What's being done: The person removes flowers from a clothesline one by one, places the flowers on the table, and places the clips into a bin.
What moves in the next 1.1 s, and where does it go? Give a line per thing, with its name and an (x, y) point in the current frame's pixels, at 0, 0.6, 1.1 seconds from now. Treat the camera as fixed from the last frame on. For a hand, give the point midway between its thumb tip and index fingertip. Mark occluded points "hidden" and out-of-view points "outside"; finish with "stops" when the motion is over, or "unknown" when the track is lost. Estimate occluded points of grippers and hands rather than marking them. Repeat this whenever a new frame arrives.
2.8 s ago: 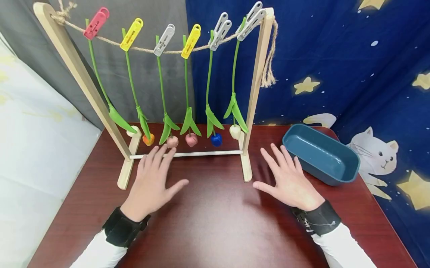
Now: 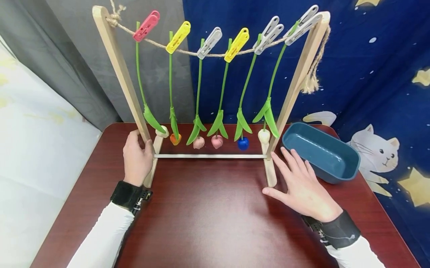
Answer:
left hand: (149, 136) (148, 135) (136, 122)
right hand: (271, 171) (258, 171) (229, 130)

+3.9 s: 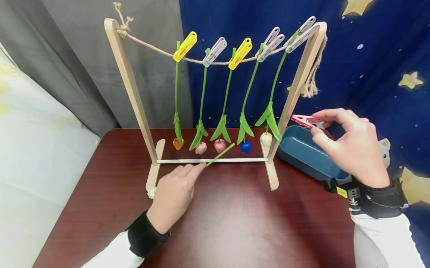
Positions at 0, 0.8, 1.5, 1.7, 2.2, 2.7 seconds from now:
red clip: (306, 121) (312, 149) (308, 157) stops
white tulip: (188, 175) (193, 195) (191, 192) (190, 192) (182, 196) (182, 196)
left hand: (204, 169) (216, 195) (214, 193) (214, 193) (211, 188) (205, 168)
right hand: (318, 122) (320, 150) (317, 160) (316, 161) (316, 151) (312, 137)

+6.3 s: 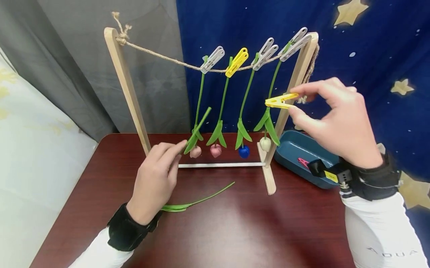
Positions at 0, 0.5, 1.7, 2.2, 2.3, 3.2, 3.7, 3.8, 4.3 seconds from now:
yellow clip: (282, 100) (320, 122) (318, 165) (318, 168) (318, 168) (318, 168) (318, 168) (318, 168) hidden
orange-yellow tulip: (183, 147) (183, 186) (173, 209) (172, 216) stops
left hand: (186, 148) (203, 177) (208, 203) (208, 203) (208, 203) (203, 159) (196, 123) (197, 117) (202, 95)
right hand: (297, 100) (330, 121) (325, 172) (324, 164) (323, 158) (298, 96) (247, 52) (239, 50) (217, 50)

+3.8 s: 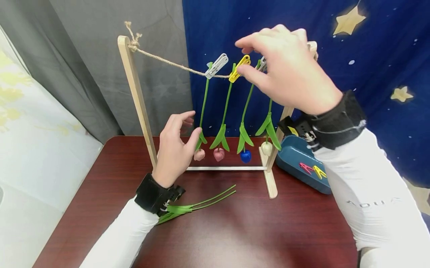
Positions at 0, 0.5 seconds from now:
left hand: (201, 120) (206, 99)
right hand: (242, 57) (221, 57)

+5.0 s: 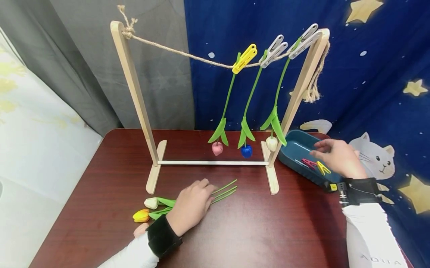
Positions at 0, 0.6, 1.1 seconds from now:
left hand: (218, 195) (215, 143) (226, 107)
right hand: (316, 149) (324, 100) (270, 43)

